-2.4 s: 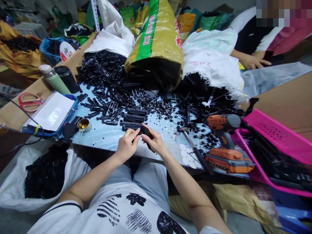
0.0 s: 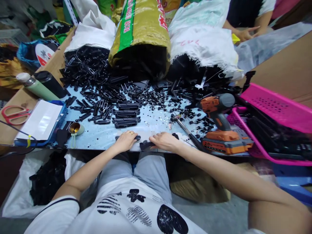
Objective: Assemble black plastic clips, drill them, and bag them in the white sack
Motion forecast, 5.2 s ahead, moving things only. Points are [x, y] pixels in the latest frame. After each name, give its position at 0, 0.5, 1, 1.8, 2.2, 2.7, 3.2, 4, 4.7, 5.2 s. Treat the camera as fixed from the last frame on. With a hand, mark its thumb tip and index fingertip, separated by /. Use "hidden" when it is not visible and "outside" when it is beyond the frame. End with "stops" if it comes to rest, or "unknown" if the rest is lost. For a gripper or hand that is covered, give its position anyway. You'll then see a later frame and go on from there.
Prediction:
black plastic clip: [131, 138] [130, 138] [128, 139] [141, 140] [141, 140] [138, 139] stops
left hand: [136, 140]/[138, 136] [142, 151]/[139, 137] [140, 146]/[136, 138] [154, 109]/[156, 107] [160, 112]/[160, 113] [125, 129]/[126, 130] [128, 135]/[127, 138] [128, 136]/[128, 137] [146, 146]/[144, 137] [144, 146]/[143, 136]
right hand: [150, 147]/[153, 140] [144, 147]/[148, 144] [143, 144]/[146, 141] [165, 121]/[165, 119] [167, 110]/[165, 108] [154, 137]/[154, 137] [153, 141]/[150, 138] [151, 146]/[150, 136] [148, 146]/[144, 137] [149, 145]/[144, 138]

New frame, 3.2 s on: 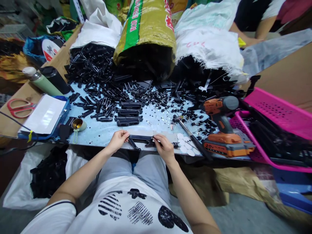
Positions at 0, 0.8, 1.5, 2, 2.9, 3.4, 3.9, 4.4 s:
black plastic clip: [139, 138] [140, 138] [142, 138] [140, 137] [144, 191] [129, 135] [122, 124] [124, 128]
black plastic clip lever: [157, 145] [157, 144] [157, 142] [151, 138] hidden hidden hidden hidden
left hand: [131, 133]/[129, 135] [130, 133]/[130, 135] [147, 144]/[146, 136] [145, 145]/[145, 135] [124, 180]/[140, 173] [133, 139]/[134, 132] [122, 123]/[122, 116] [104, 121]/[104, 119]
right hand: [155, 140]/[153, 137] [153, 145]/[152, 135] [149, 144]/[146, 135] [150, 144]/[146, 136] [159, 185]/[140, 170] [147, 100]/[147, 98] [157, 87]/[162, 85] [159, 90]/[161, 88]

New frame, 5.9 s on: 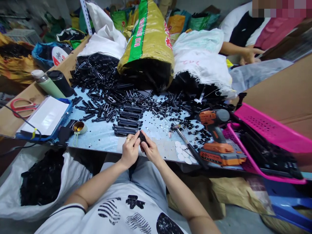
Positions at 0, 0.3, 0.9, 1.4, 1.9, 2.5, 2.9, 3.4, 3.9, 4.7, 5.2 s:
black plastic clip: [142, 138] [140, 144] [136, 143] [135, 142] [135, 145] [137, 145] [144, 146] [142, 144] [142, 145] [142, 144] [146, 146]
black plastic clip lever: hidden hidden [184, 105] [159, 144] [151, 152] [154, 151] [162, 154] [162, 154] [162, 154] [159, 154] [158, 153]
left hand: [137, 139]/[139, 130] [128, 141]/[128, 134] [135, 142]/[138, 134] [146, 145]/[148, 138] [148, 156]/[144, 142] [154, 148]/[153, 138] [162, 116]/[163, 118] [131, 134]/[131, 132] [131, 138]/[132, 137] [133, 141]/[135, 137] [143, 152]/[145, 142]

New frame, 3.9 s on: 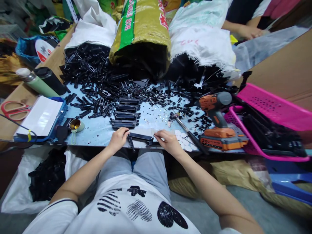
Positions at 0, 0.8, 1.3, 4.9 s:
orange cordless drill: [219, 121] [219, 121] [219, 121] [133, 95]
left hand: [128, 132]/[129, 131] [130, 134]/[133, 131] [142, 144]/[144, 135] [140, 129]/[130, 117]
right hand: [155, 136]/[153, 136] [154, 141]/[150, 138] [156, 145]/[156, 137] [124, 106]/[125, 104]

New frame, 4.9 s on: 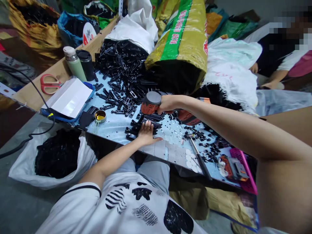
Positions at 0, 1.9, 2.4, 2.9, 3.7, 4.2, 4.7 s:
orange cordless drill: [171, 108] [197, 107] [193, 112] [192, 124] [187, 137] [219, 149] [244, 158]
left hand: [162, 140]/[153, 124] [156, 117]/[157, 110] [156, 117]/[157, 111] [157, 139]/[153, 127] [147, 143]/[149, 131] [151, 144]/[151, 136] [153, 142]/[151, 140]
right hand: [159, 115]/[160, 114] [180, 109]/[185, 109] [177, 117]/[181, 115] [177, 128]/[178, 126] [174, 143]/[173, 140] unknown

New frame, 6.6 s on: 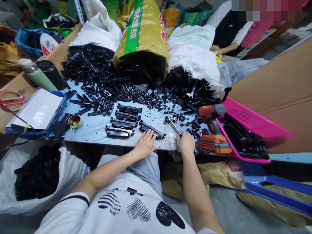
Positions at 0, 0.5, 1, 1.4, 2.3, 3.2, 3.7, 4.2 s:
metal hammer with black grip: [179, 134] [171, 131] [184, 133] [164, 122] [177, 137] stops
bunch of black plastic clips: [129, 122] [128, 122] [128, 122] [129, 125] [121, 132] [36, 178] [46, 170] [32, 173]
left hand: [157, 148]/[155, 136] [160, 149]/[156, 134] [152, 129]/[147, 127] [133, 119]/[134, 121] [120, 130]/[120, 131] [37, 168]/[24, 171] [48, 161]/[42, 164] [106, 115]/[102, 110]
right hand: [177, 134]/[180, 132] [171, 134]/[167, 136] [181, 132]/[184, 135] [156, 113]/[156, 112] [117, 123]/[121, 123] [51, 189]/[59, 176] [71, 184]/[66, 180] [127, 146]/[124, 144]

